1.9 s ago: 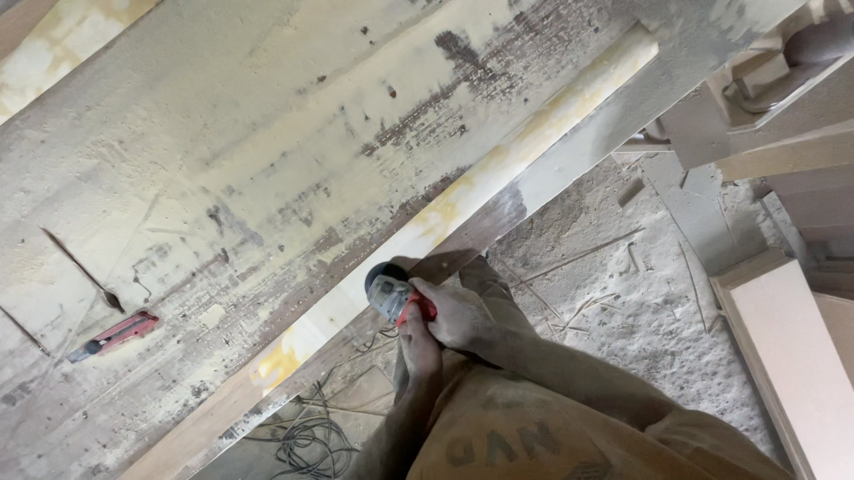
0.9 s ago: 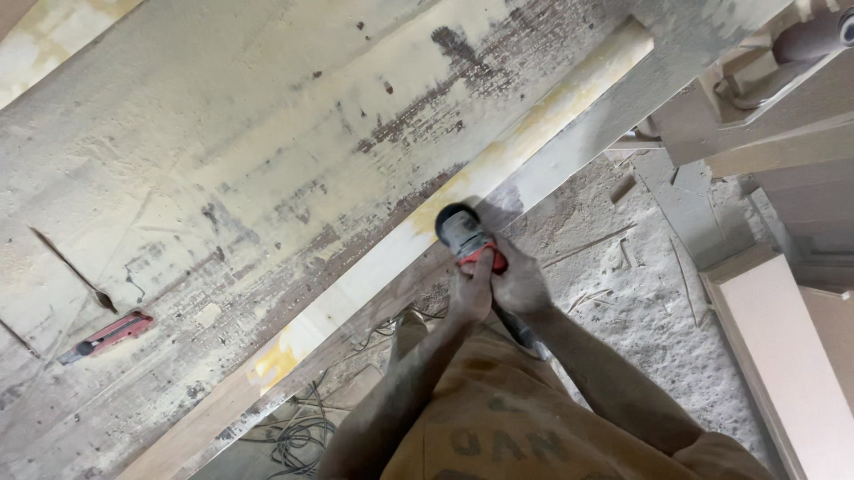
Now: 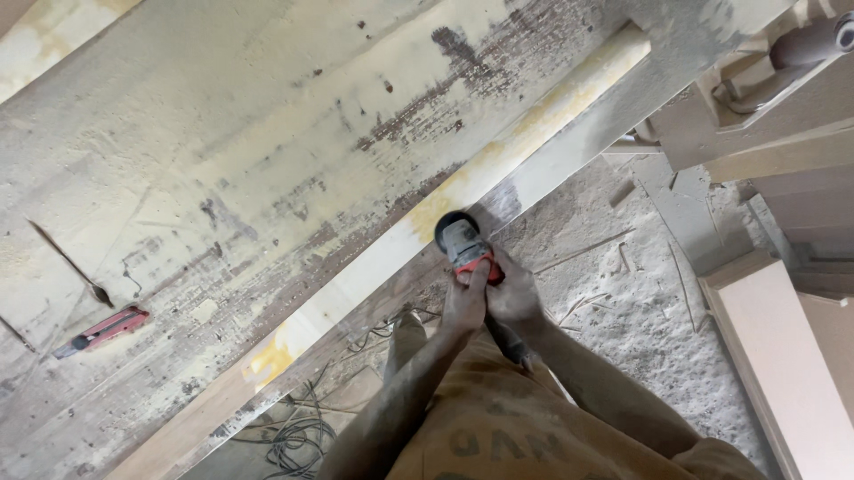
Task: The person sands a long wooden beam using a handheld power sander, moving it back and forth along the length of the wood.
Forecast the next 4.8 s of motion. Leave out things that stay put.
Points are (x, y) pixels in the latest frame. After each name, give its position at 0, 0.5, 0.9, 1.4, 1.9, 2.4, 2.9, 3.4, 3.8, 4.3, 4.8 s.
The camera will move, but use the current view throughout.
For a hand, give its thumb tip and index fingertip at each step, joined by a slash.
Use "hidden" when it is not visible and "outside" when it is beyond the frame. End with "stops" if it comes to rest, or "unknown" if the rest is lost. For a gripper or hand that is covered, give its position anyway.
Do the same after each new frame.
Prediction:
red and grey power sander: (467, 249) (384, 303) (476, 226) (384, 309) (302, 366) (358, 321) (407, 284) (404, 287) (285, 380) (313, 334) (358, 298)
left hand: (498, 259)/(476, 262) (396, 300)/(404, 307) (507, 233)/(485, 250) (398, 310)/(407, 318) (299, 366)/(334, 359) (366, 319)/(383, 321) (418, 298)/(421, 310) (426, 292)/(421, 300) (272, 379)/(313, 364) (307, 338)/(338, 330) (362, 309)/(380, 308)
right hand: (463, 273)/(476, 239) (410, 325)/(397, 288) (482, 243)/(489, 222) (403, 335)/(397, 292) (326, 390)/(307, 338) (376, 347)/(372, 299) (422, 307)/(427, 267) (401, 316)/(415, 283) (310, 400)/(323, 363) (325, 367)/(343, 338) (366, 333)/(386, 309)

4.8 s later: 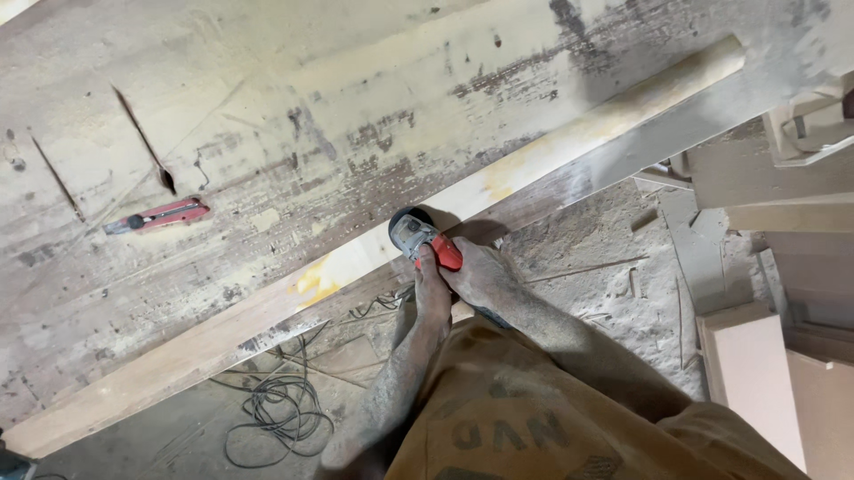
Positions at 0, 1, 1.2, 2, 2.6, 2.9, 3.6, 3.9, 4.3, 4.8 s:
red and grey power sander: (423, 240) (471, 227) (375, 278) (394, 258) (429, 235) (471, 218) (386, 274) (446, 221) (448, 232) (482, 216)
left hand: (424, 251)/(432, 260) (487, 231)/(478, 247) (377, 277)/(392, 281) (406, 266)/(414, 275) (439, 239)/(426, 258) (487, 216)/(467, 235) (398, 274)/(424, 286) (465, 224)/(454, 241) (472, 231)/(446, 250) (507, 219)/(485, 236)
right hand: (434, 270)/(452, 255) (470, 255)/(484, 250) (396, 305)/(408, 284) (403, 287)/(415, 275) (438, 261)/(454, 246) (472, 243)/(491, 233) (403, 301)/(417, 280) (451, 250)/(464, 242) (459, 258)/(471, 248) (484, 243)/(498, 239)

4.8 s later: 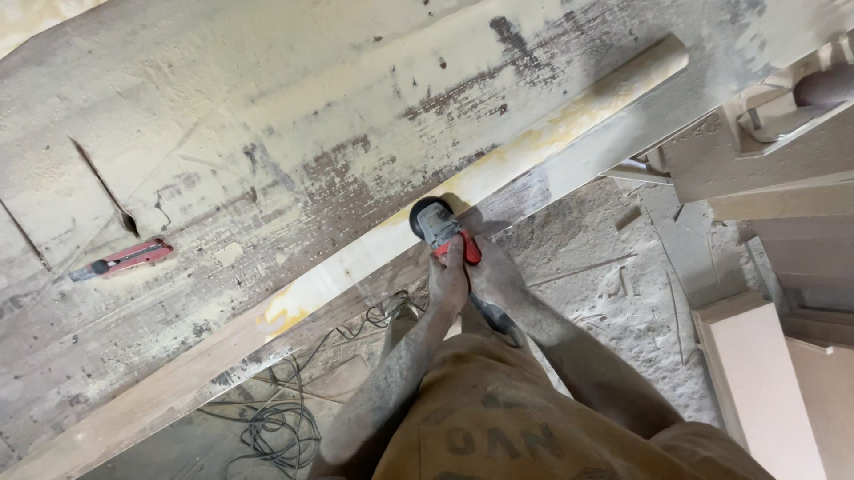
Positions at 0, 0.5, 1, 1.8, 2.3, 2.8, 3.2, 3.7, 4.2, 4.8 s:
red and grey power sander: (444, 233) (402, 278) (452, 243) (443, 252) (414, 276) (421, 268) (456, 248) (393, 291) (369, 298) (425, 268)
left hand: (465, 236)/(451, 253) (414, 286)/(418, 296) (466, 249)/(459, 258) (461, 256)/(451, 270) (426, 280)/(437, 294) (436, 274)/(422, 289) (477, 250)/(450, 266) (405, 298)/(413, 306) (375, 305)/(389, 311) (444, 268)/(430, 280)
right hand: (449, 260)/(465, 254) (423, 303)/(431, 288) (449, 269)/(463, 264) (447, 279)/(465, 271) (420, 308)/(432, 299) (429, 291)/(442, 272) (465, 276)/(479, 267) (406, 322)/(415, 306) (385, 331)/(399, 312) (434, 295)/(452, 279)

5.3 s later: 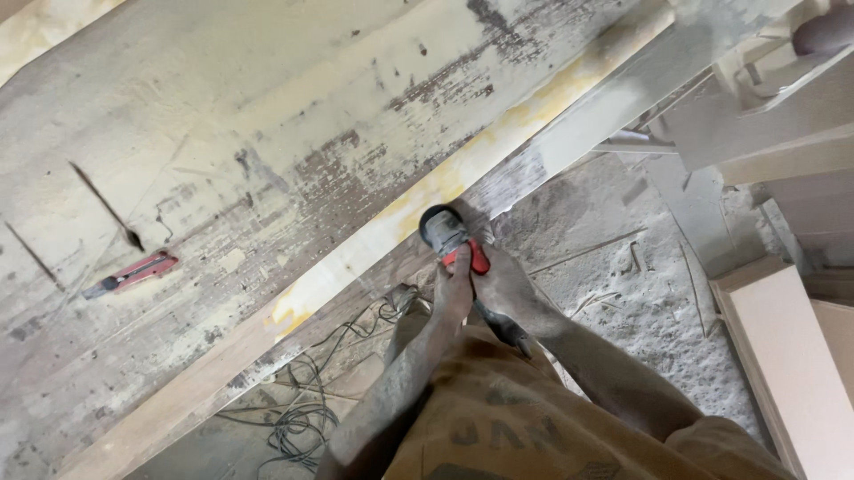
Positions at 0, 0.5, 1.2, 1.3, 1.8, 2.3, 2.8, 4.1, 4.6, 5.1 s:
red and grey power sander: (452, 241) (336, 309) (423, 237) (434, 231) (360, 291) (366, 264) (428, 229) (372, 258) (376, 267) (326, 286)
left hand: (472, 247)/(459, 262) (335, 308)/(369, 309) (436, 242)/(436, 256) (454, 226)/(444, 247) (369, 290)/(395, 295) (376, 263)/(400, 270) (437, 232)/(442, 246) (375, 257)/(395, 270) (386, 271)/(401, 283) (328, 281)/(354, 284)
right hand: (455, 266)/(470, 260) (356, 333)/(372, 309) (435, 265)/(452, 252) (444, 257)/(462, 248) (377, 312)/(388, 292) (386, 292)/(400, 276) (421, 255)/(432, 253) (392, 286)/(403, 270) (385, 290)/(401, 280) (343, 312)/(356, 294)

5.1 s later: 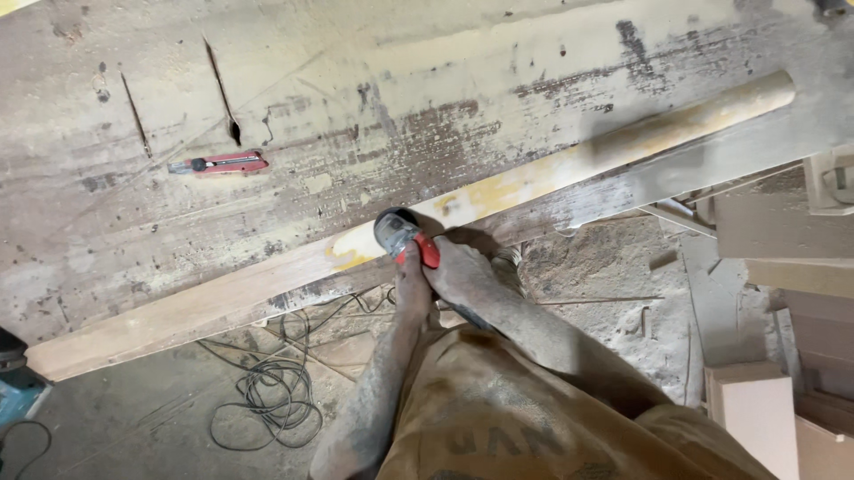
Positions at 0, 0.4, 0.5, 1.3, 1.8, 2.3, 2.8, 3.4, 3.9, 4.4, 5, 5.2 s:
red and grey power sander: (406, 240) (481, 221) (452, 232) (453, 229) (409, 252) (452, 223) (449, 250) (437, 258) (479, 244) (435, 267) (483, 246) (511, 236)
left hand: (410, 236)/(426, 249) (507, 221)/(490, 233) (476, 231)/(461, 246) (473, 229)/(456, 244) (421, 252)/(425, 265) (467, 228)/(447, 242) (468, 255)/(446, 270) (448, 260)/(450, 274) (496, 247)/(482, 266) (453, 268)/(448, 283) (500, 256)/(483, 271) (535, 240)/(516, 255)
right hand: (421, 268)/(433, 257) (469, 253)/(475, 251) (451, 259)/(459, 256) (455, 251)/(466, 246) (425, 277)/(439, 268) (455, 251)/(467, 246) (455, 280)/(469, 271) (447, 285)/(461, 272) (485, 271)/(497, 261) (443, 293)/(452, 282) (486, 271)/(498, 266) (504, 259)/(515, 260)

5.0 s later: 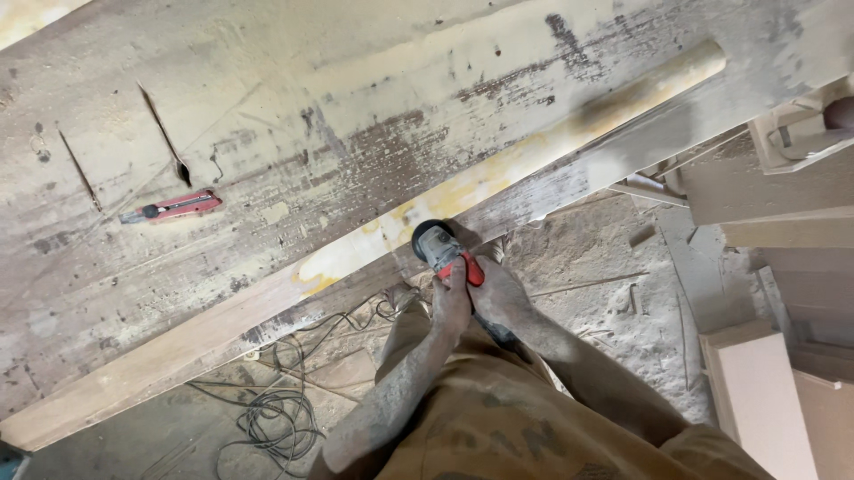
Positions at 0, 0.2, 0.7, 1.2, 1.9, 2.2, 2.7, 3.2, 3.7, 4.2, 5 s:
red and grey power sander: (446, 253) (471, 240) (450, 242) (458, 243) (505, 217) (507, 228) (523, 190) (392, 267) (410, 252) (407, 248) (394, 267)
left hand: (462, 261)/(452, 277) (493, 240)/(481, 257) (472, 243)/(447, 258) (478, 247)/(461, 262) (530, 218)/(510, 234) (548, 230)/(526, 250) (538, 188)/(515, 210) (401, 268)/(417, 281) (424, 254)/(414, 271) (421, 251)/(412, 268) (405, 269)/(400, 285)
right hand: (451, 278)/(464, 270) (466, 263)/(479, 262) (451, 269)/(470, 260) (459, 273)/(474, 265) (504, 241)/(512, 238) (506, 247)/(512, 249) (515, 214)/(520, 216) (409, 287)/(422, 279) (425, 277)/(437, 267) (412, 278)/(425, 268) (406, 294)/(422, 279)

